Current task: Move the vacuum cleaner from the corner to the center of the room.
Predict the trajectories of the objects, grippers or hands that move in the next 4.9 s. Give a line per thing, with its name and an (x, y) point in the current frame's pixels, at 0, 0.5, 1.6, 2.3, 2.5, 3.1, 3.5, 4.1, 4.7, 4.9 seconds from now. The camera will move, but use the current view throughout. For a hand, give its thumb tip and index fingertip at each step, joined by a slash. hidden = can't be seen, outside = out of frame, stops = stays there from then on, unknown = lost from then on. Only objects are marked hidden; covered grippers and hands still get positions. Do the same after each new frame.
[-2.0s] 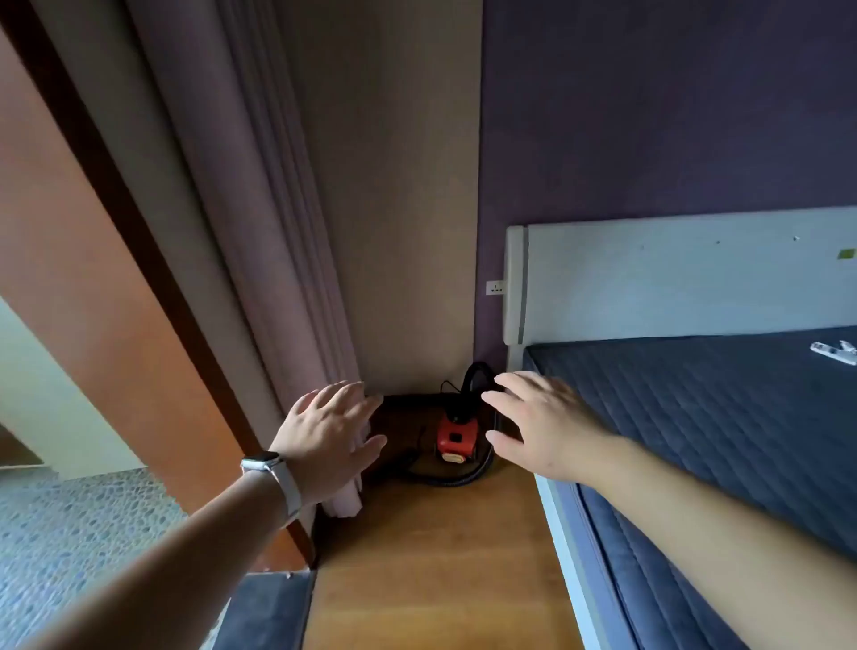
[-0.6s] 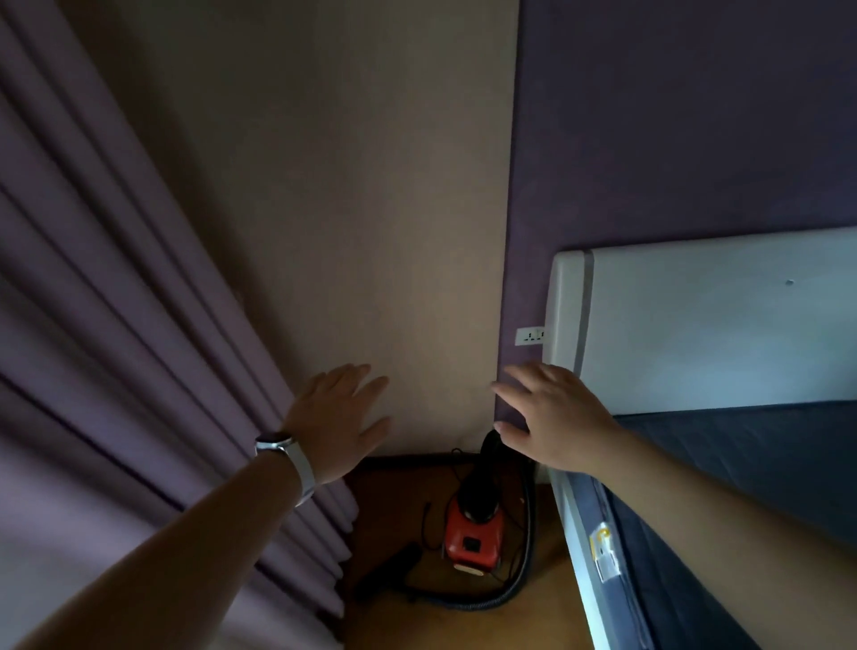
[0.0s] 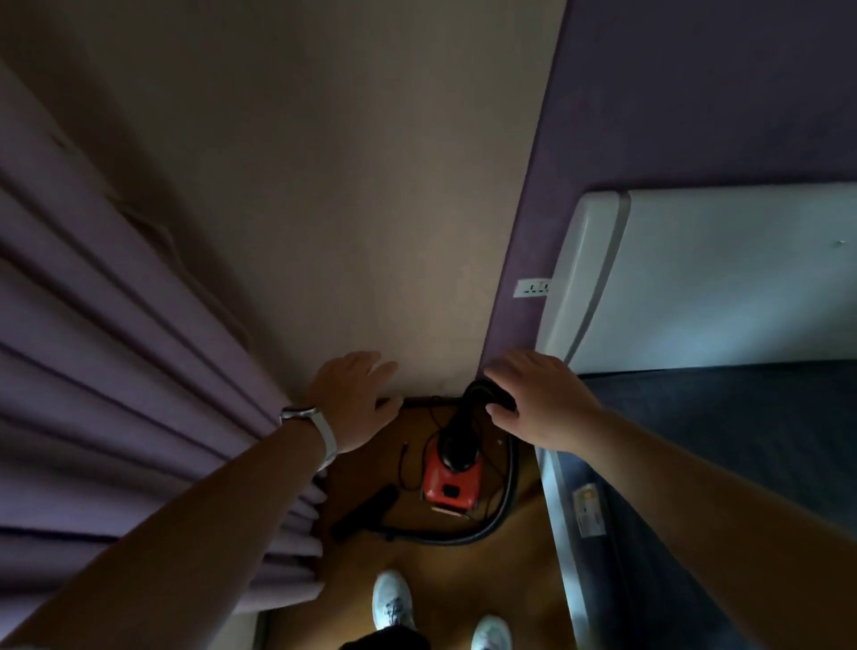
red vacuum cleaner with black hose: (453, 472) (453, 472) (455, 474) (457, 473) (457, 472) (456, 475) (450, 479) (440, 463) (437, 433) (448, 407)
black power cord with plug: (403, 462) (403, 462) (403, 462) (454, 455) (427, 439) (468, 489) (468, 490) (470, 466) (499, 440) (528, 426)
left hand: (401, 395)/(392, 363) (432, 420)/(423, 411) (484, 434)/(487, 420) (476, 428)/(465, 430) (465, 440)/(455, 439) (474, 452)/(460, 441) (471, 451)/(461, 442) (466, 426)/(453, 418) (474, 383)/(456, 371) (489, 352)/(466, 336)
right hand: (485, 402)/(487, 370) (488, 422)/(493, 400) (508, 455)/(515, 440) (507, 450)/(517, 441) (505, 450)/(514, 440) (498, 479)/(507, 479) (507, 466)/(513, 462) (510, 443)/(514, 441) (549, 387)/(555, 380) (570, 353)/(577, 344)

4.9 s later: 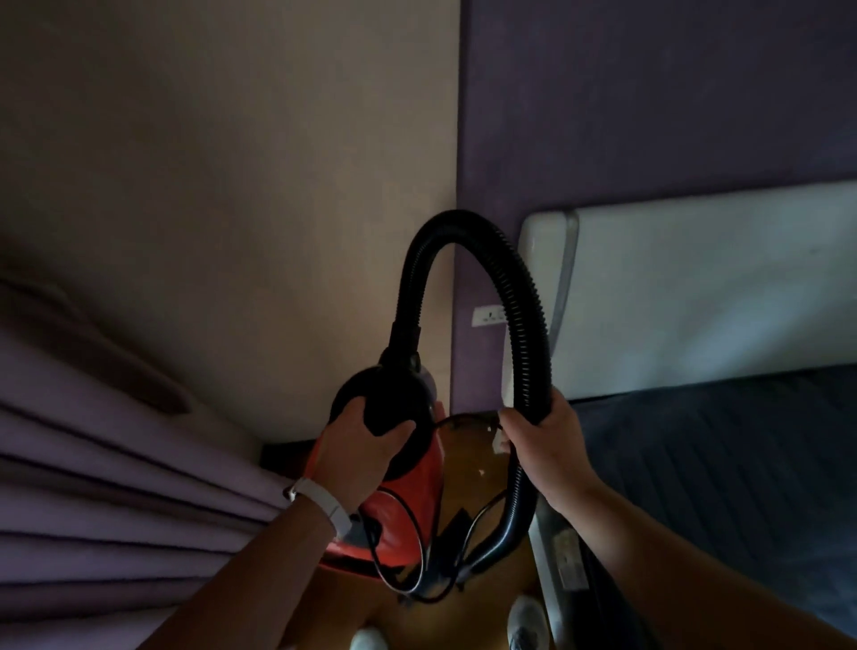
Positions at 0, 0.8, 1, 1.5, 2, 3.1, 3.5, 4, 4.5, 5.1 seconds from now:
red vacuum cleaner with black hose: (388, 469) (286, 472) (313, 526) outside hidden hidden hidden hidden hidden hidden
black power cord with plug: (408, 570) (256, 615) outside outside hidden hidden hidden hidden hidden hidden
left hand: (413, 419)/(390, 398) (366, 414)/(363, 385) (409, 483)/(406, 453) outside unknown
right hand: (505, 417)/(511, 407) (510, 469)/(523, 493) (598, 628)/outside unknown

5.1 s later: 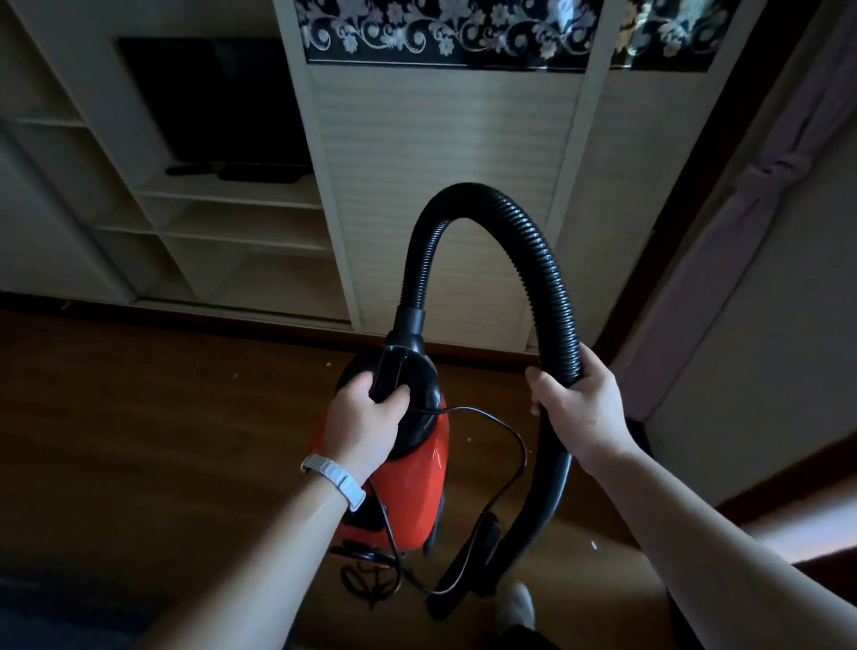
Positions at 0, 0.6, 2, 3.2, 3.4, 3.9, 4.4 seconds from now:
red vacuum cleaner with black hose: (395, 456) (371, 313) (85, 265) outside outside outside outside
black power cord with plug: (399, 574) (397, 383) (124, 308) outside outside outside outside
left hand: (405, 386)/(395, 403) (359, 279)/(357, 289) (57, 240)/(61, 250) outside outside outside outside
right hand: (531, 375)/(547, 375) (432, 239)/(437, 232) (116, 193)/(123, 195) outside outside outside outside

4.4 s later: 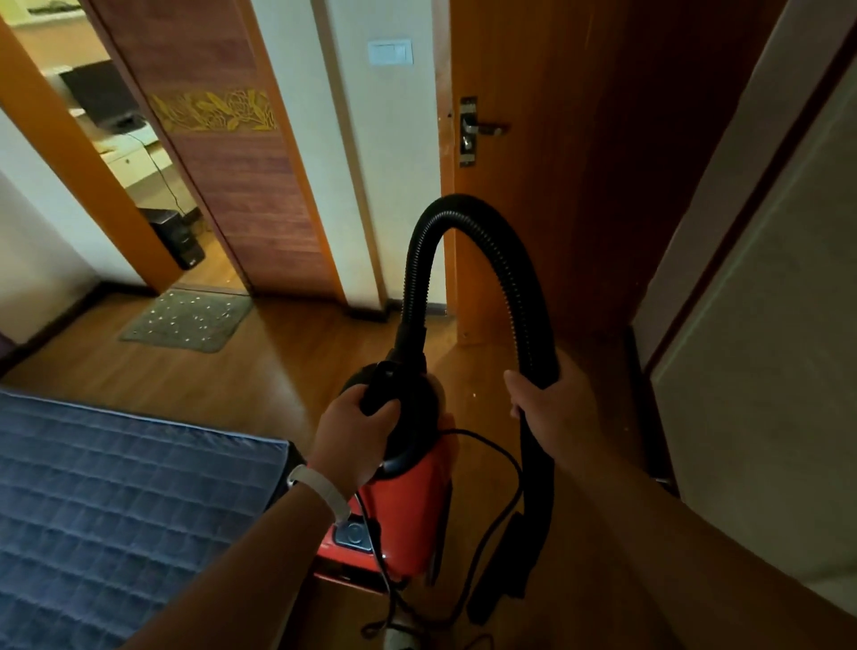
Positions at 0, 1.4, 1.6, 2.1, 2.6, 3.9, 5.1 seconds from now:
red vacuum cleaner with black hose: (395, 476) (281, 227) (264, 207) (211, 205) (133, 192) (46, 192) outside
black power cord with plug: (408, 610) (302, 274) (294, 248) (237, 243) (166, 226) (95, 224) outside
left hand: (394, 403)/(389, 412) (275, 204)/(272, 206) (253, 187)/(252, 191) (196, 190)/(196, 193) (123, 179)/(122, 184) (23, 186)/(24, 189) outside
right hand: (505, 375)/(514, 377) (326, 174)/(330, 168) (306, 158)/(309, 152) (236, 157)/(239, 154) (164, 146)/(169, 145) (52, 152)/(56, 151) outside

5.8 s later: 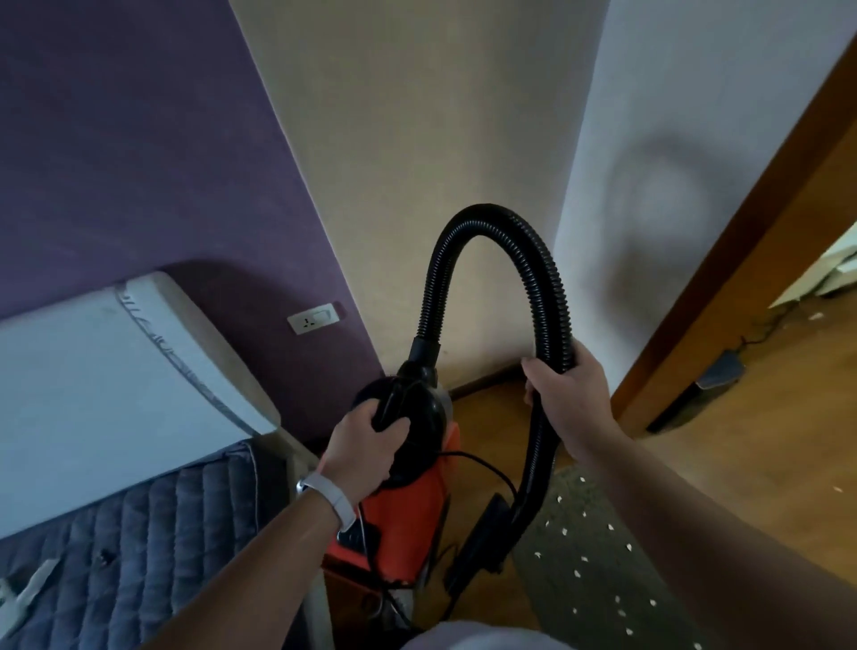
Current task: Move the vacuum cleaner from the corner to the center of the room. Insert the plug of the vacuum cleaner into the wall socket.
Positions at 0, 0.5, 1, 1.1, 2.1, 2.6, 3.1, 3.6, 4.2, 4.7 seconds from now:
red vacuum cleaner with black hose: (395, 489) (353, 392) (392, 392) (399, 398) (448, 448) (468, 445) (473, 442) (465, 439) (454, 442) (454, 442)
black power cord with plug: (395, 603) (362, 503) (377, 487) (385, 487) (442, 502) (458, 496) (460, 497) (460, 497) (458, 497) (444, 459)
left hand: (404, 417)/(400, 426) (395, 371)/(394, 371) (416, 381)/(411, 384) (421, 387)/(417, 390) (459, 428)/(456, 431) (476, 425)/(477, 424) (473, 425)/(473, 421) (463, 456)/(454, 438) (452, 477)/(446, 475) (440, 461)/(437, 460)
right hand: (524, 364)/(529, 350) (485, 372)/(500, 357) (481, 384)/(488, 376) (485, 390)/(491, 383) (521, 431)/(527, 428) (533, 442)/(537, 441) (533, 447)/(538, 446) (533, 443)/(547, 436) (496, 450)/(502, 437) (444, 463)/(448, 465)

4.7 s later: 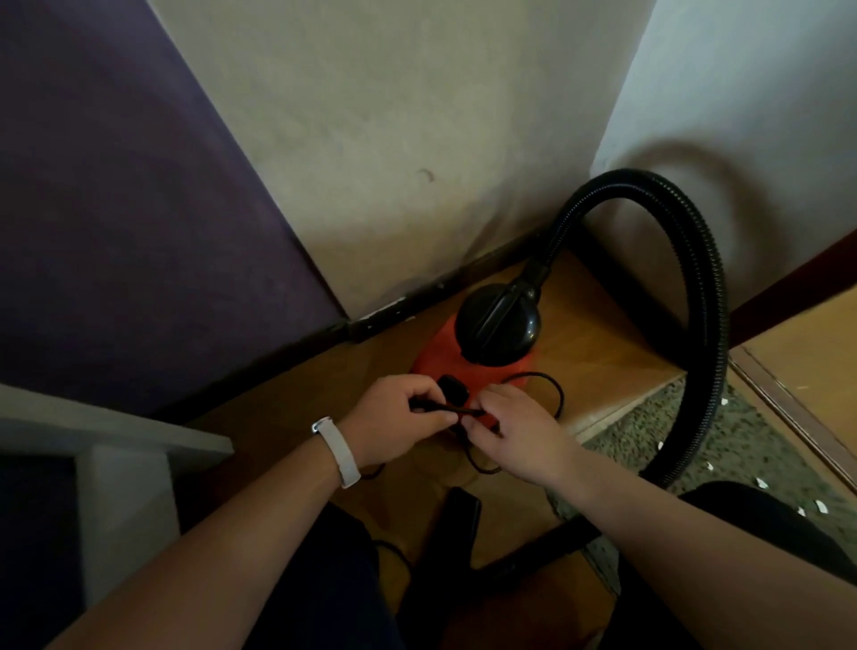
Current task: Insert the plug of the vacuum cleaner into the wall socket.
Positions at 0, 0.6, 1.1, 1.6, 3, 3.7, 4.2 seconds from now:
black power cord with plug: (458, 410) (435, 364) (425, 335) (409, 285) (380, 27) (378, 263) (301, 194)
left hand: (451, 417)/(445, 419) (363, 366)/(346, 395) (413, 325)/(395, 351) (336, 370)/(316, 406) outside (321, 250)/(323, 275) (157, 193)/(167, 240)
right hand: (460, 420)/(470, 422) (512, 358)/(546, 381) (416, 334)/(422, 338) (520, 259)/(519, 279) (338, 311)/(350, 302) (413, 259)/(464, 287) (401, 251)/(450, 276)

